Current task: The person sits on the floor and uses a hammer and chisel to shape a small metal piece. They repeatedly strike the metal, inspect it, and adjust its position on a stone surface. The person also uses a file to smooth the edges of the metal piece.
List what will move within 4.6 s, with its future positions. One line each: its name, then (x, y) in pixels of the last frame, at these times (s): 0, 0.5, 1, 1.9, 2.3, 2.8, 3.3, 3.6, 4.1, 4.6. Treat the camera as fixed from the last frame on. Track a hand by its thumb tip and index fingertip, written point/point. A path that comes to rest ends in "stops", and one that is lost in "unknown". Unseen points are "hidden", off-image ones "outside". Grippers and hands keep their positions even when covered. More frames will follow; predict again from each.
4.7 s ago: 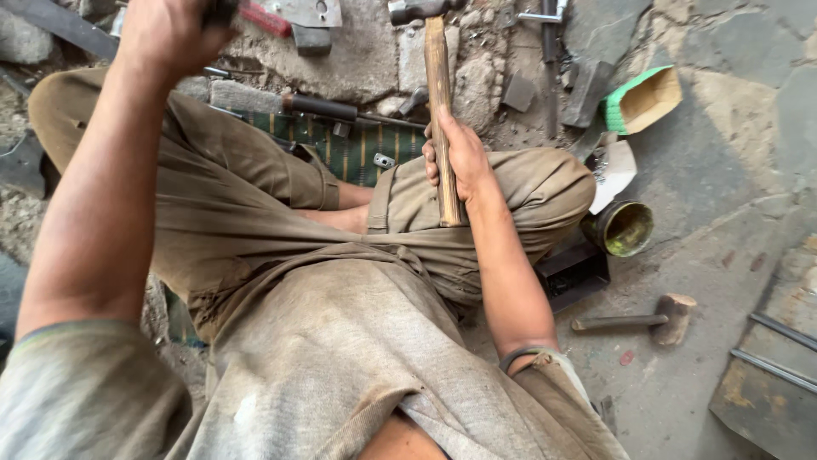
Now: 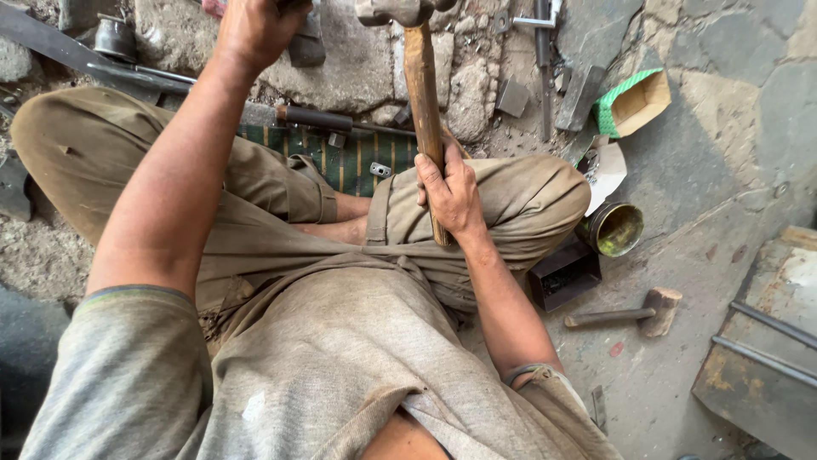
wooden-handled ball-peen hammer: (424, 109) (381, 62) (437, 79) (463, 23) (420, 54) (435, 43) (401, 42) (391, 46) (398, 56) (393, 57)
tapered metal plate with holes: (310, 22) (310, 22) (310, 22) (317, 15) (317, 14) (308, 13) (317, 14) (318, 8) (317, 6) (312, 13)
right hand: (422, 155)/(426, 132) (393, 98)/(405, 97) (438, 135)/(446, 128) (452, 79)/(443, 84) (424, 90)/(422, 101) (438, 103)/(428, 95) (410, 84)/(411, 97) (399, 80)/(407, 93) stops

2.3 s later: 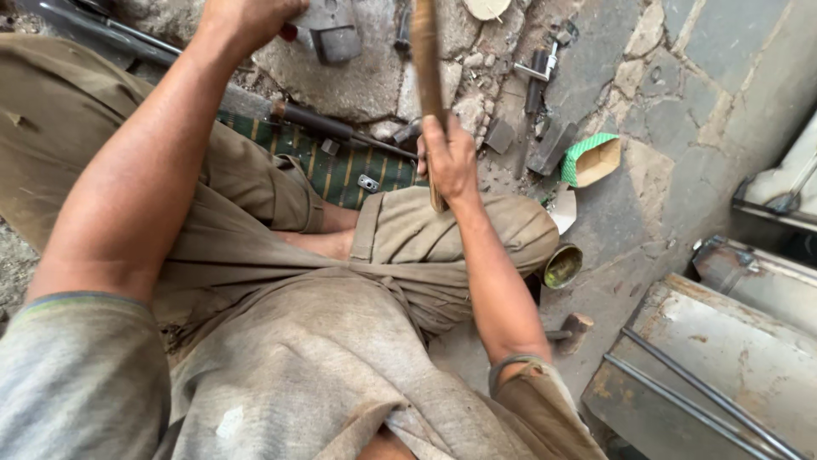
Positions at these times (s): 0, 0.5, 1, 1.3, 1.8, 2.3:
wooden-handled ball-peen hammer: (429, 83) (454, 84) (413, 67) (399, 66) (407, 80) (400, 78)
left hand: outside/(301, 10) (298, 21)/outside (312, 9)/(299, 5) (310, 3)/(295, 4) outside/(294, 6) outside/(297, 16)
right hand: (428, 120)/(419, 126) (448, 143)/(434, 128) (416, 111)/(410, 119) (403, 102)/(403, 113) (408, 116)/(409, 123) (405, 109)/(405, 119)

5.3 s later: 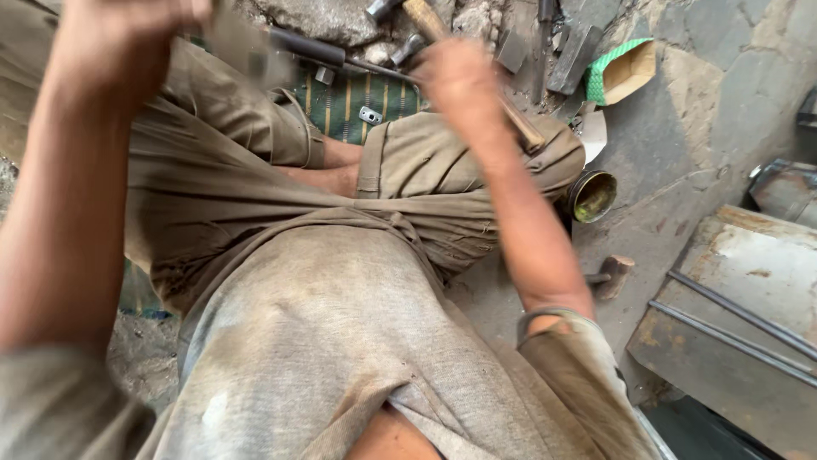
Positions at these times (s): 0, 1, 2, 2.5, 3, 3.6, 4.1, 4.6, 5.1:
wooden-handled ball-peen hammer: (460, 64) (475, 87) stops
tapered metal plate with holes: (243, 45) (306, 108) (313, 116) (315, 121) (312, 118) hidden hidden hidden outside
small silver metal fitting with square hole: (370, 115) (321, 139) (323, 144) (324, 147) (324, 147) hidden hidden hidden outside
left hand: (201, 24)/outside (288, 107)/(310, 98) (303, 126)/(314, 102) (306, 129)/(318, 110) (327, 153)/(319, 121) (202, 141)/(209, 128) unknown
right hand: (422, 76)/(437, 70) (339, 146)/(331, 143) (336, 158)/(330, 131) (336, 159)/(329, 135) (341, 159)/(331, 138) (515, 217)/(521, 206) (502, 242)/(519, 235) (523, 239)/(528, 234) (634, 198)/(645, 201)

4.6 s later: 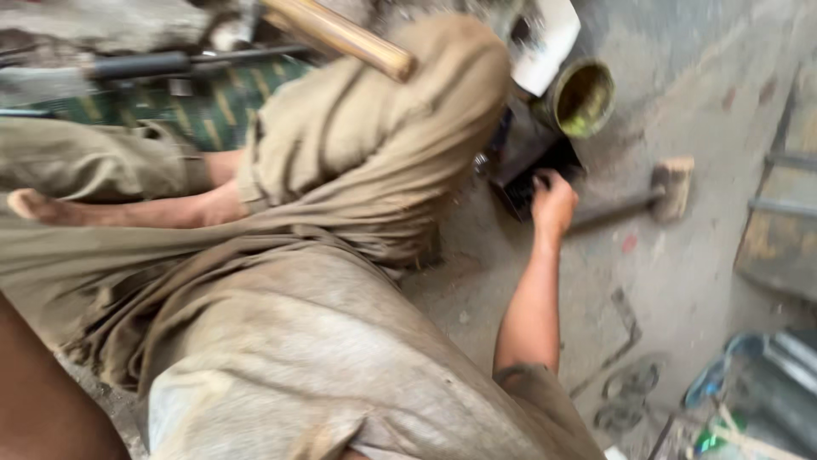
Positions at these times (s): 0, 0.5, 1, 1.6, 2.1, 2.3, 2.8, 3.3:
tapered metal plate with holes: hidden outside (32, 9) (64, 21) (88, 26) (100, 17) (192, 67) (178, 109)
small silver metal fitting with square hole: hidden outside (58, 29) (105, 50) (138, 64) hidden hidden hidden
left hand: (27, 182)/(32, 173) outside (54, 36)/outside (105, 55)/(63, 20) (142, 73)/(95, 29) (145, 58)/(80, 1) (171, 108)/(164, 70) (120, 108)/(108, 70)
right hand: (537, 176)/(542, 169) (638, 73)/(656, 70) outside (244, 28)/(230, 1) (182, 63)/(174, 42) (150, 44)/(149, 14) (200, 65)/(189, 65) (201, 98)/(191, 94)

